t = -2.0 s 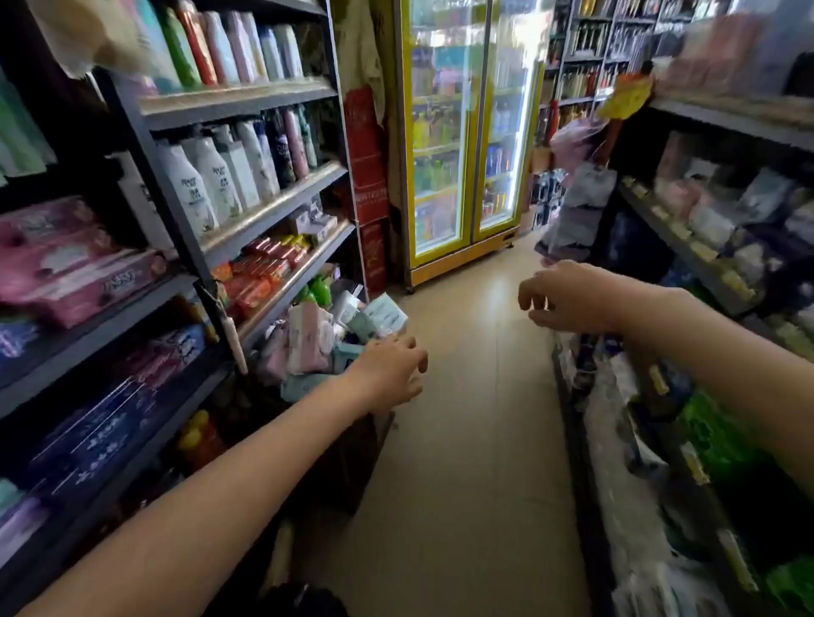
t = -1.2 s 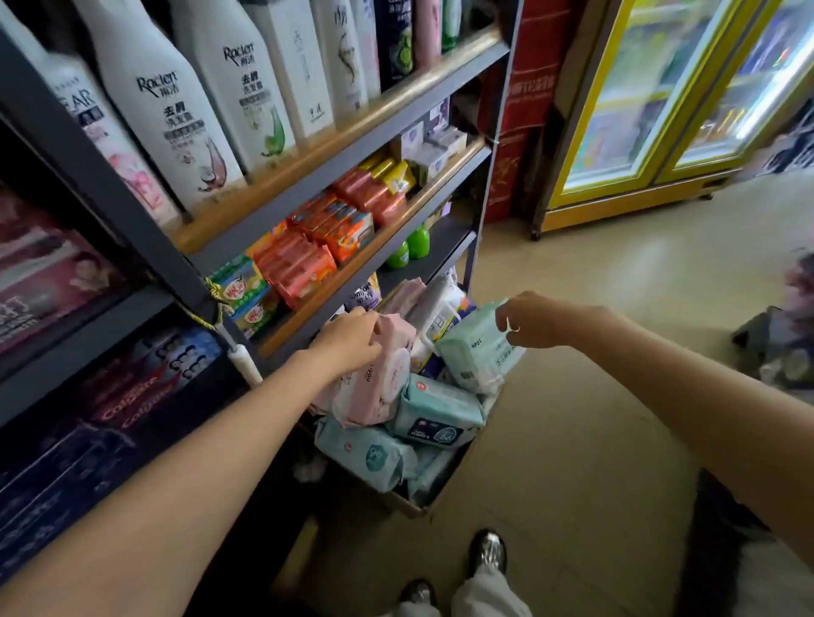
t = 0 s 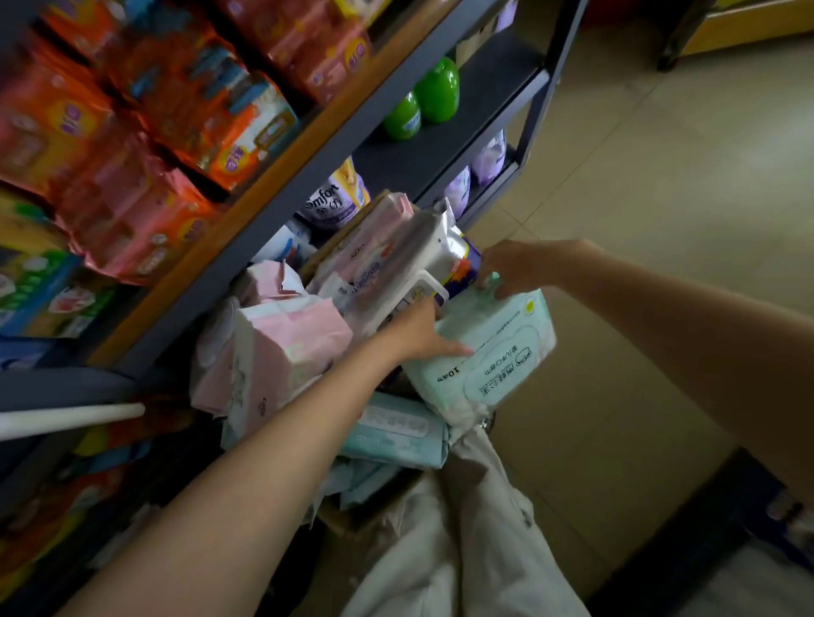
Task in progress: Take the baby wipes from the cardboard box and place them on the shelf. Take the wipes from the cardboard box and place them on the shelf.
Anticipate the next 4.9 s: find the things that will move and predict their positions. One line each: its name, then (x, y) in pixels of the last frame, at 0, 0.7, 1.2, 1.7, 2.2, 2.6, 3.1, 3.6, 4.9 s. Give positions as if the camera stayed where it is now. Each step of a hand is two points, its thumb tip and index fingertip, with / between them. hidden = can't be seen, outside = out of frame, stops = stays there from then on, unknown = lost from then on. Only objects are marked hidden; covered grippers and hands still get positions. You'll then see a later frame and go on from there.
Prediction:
large pale green baby wipes bag: (490, 352) (786, 340) hidden hidden hidden hidden hidden hidden hidden
left hand: (470, 344)/(443, 315) outside unknown
right hand: (495, 290)/(476, 281) outside unknown

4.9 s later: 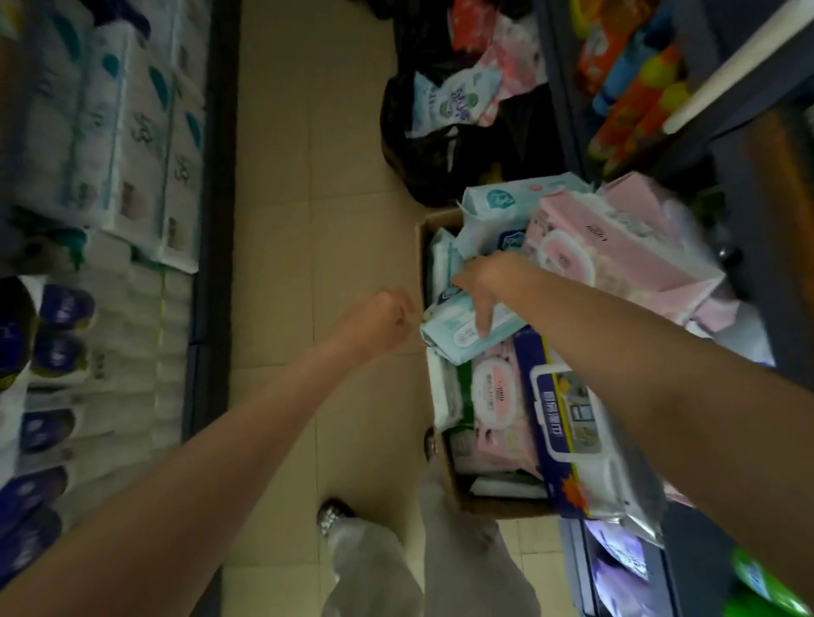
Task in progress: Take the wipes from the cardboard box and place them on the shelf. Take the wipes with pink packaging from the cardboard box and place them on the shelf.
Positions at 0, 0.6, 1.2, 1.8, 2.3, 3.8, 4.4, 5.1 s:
pink wipes pack with oval lid: (617, 258) (617, 258) (617, 258) (617, 258) (617, 258) (617, 258) (617, 258) (592, 253)
left hand: (398, 318)/(408, 309) (345, 341)/(353, 314) unknown
right hand: (484, 335)/(466, 288) (465, 346)/(431, 282) unknown

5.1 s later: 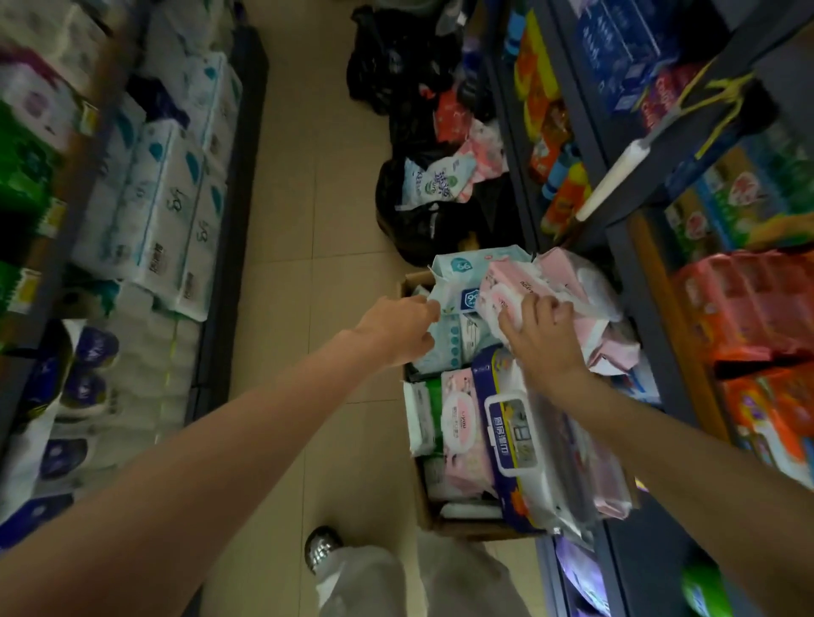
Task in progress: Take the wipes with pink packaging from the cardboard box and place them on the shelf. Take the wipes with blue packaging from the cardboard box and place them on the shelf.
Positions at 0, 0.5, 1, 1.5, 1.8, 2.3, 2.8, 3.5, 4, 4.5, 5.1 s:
pink wipes pack with oval lid: (541, 305) (404, 311) hidden hidden hidden hidden hidden hidden hidden hidden hidden
left hand: (429, 322)/(435, 308) (398, 355)/(386, 237) unknown
right hand: (532, 376)/(526, 333) (406, 316)/(335, 243) unknown

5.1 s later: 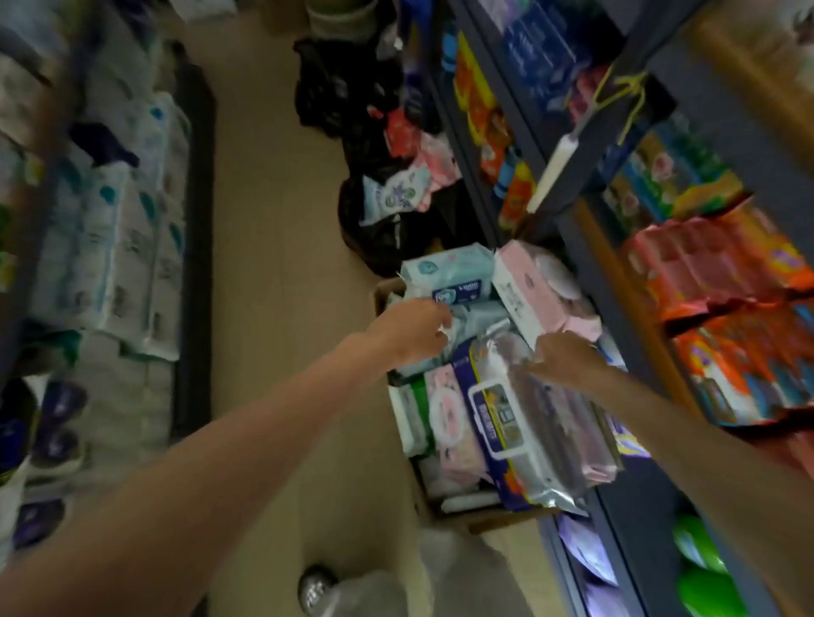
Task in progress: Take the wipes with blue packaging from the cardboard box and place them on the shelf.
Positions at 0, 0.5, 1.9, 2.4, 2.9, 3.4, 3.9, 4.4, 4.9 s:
light blue Liyou wipes pack: (448, 276) (448, 276) outside hidden hidden hidden hidden hidden hidden
left hand: (438, 329)/(445, 316) (449, 361)/(453, 351) outside unknown
right hand: (517, 367)/(540, 364) (488, 349)/(493, 319) unknown

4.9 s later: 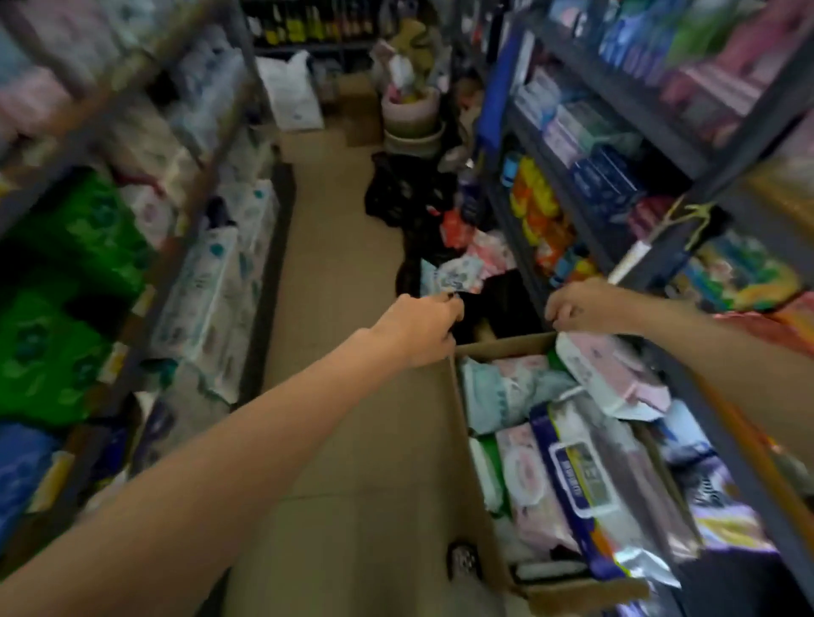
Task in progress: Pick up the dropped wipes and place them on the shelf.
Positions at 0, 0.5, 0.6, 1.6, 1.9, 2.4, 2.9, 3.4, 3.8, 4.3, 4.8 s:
light blue Liyou wipes pack: (483, 394) (483, 394) (490, 398) (377, 295) (332, 395) (323, 456) (323, 456) (319, 466) (236, 406) outside hidden
left hand: (449, 329)/(455, 309) (479, 350)/(477, 348) (472, 347)/(466, 353) (375, 295)/(348, 268) (286, 428)/(283, 412) (242, 423)/(246, 412) (292, 472)/(294, 466) (300, 489)/(299, 469) (247, 420)/(225, 406) outside unknown
right hand: (555, 323)/(545, 323) (522, 367)/(519, 365) (493, 365)/(495, 361) (338, 178)/(351, 173) (303, 307)/(307, 309) (312, 375)/(312, 378) (327, 472)/(327, 462) (323, 461)/(323, 459) (212, 388)/(221, 379) outside unknown

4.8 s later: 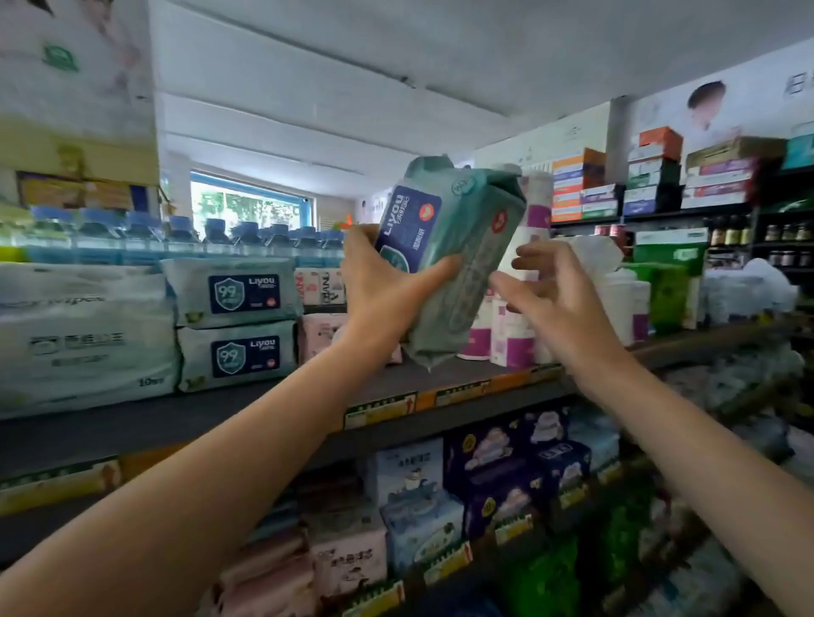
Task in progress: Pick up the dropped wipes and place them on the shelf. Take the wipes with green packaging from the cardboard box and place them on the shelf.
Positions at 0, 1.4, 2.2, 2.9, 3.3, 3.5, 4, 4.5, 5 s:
light blue Liyou wipes pack: (448, 254) (239, 235) (242, 365) hidden hidden hidden hidden hidden hidden
left hand: (459, 258)/(392, 231) (242, 262)/(240, 260) (194, 361)/(203, 328) (630, 506)/(631, 496) outside unknown
right hand: (487, 272)/(505, 252) (248, 209)/(272, 165) (249, 345)/(237, 327) (724, 517)/(700, 512) unknown

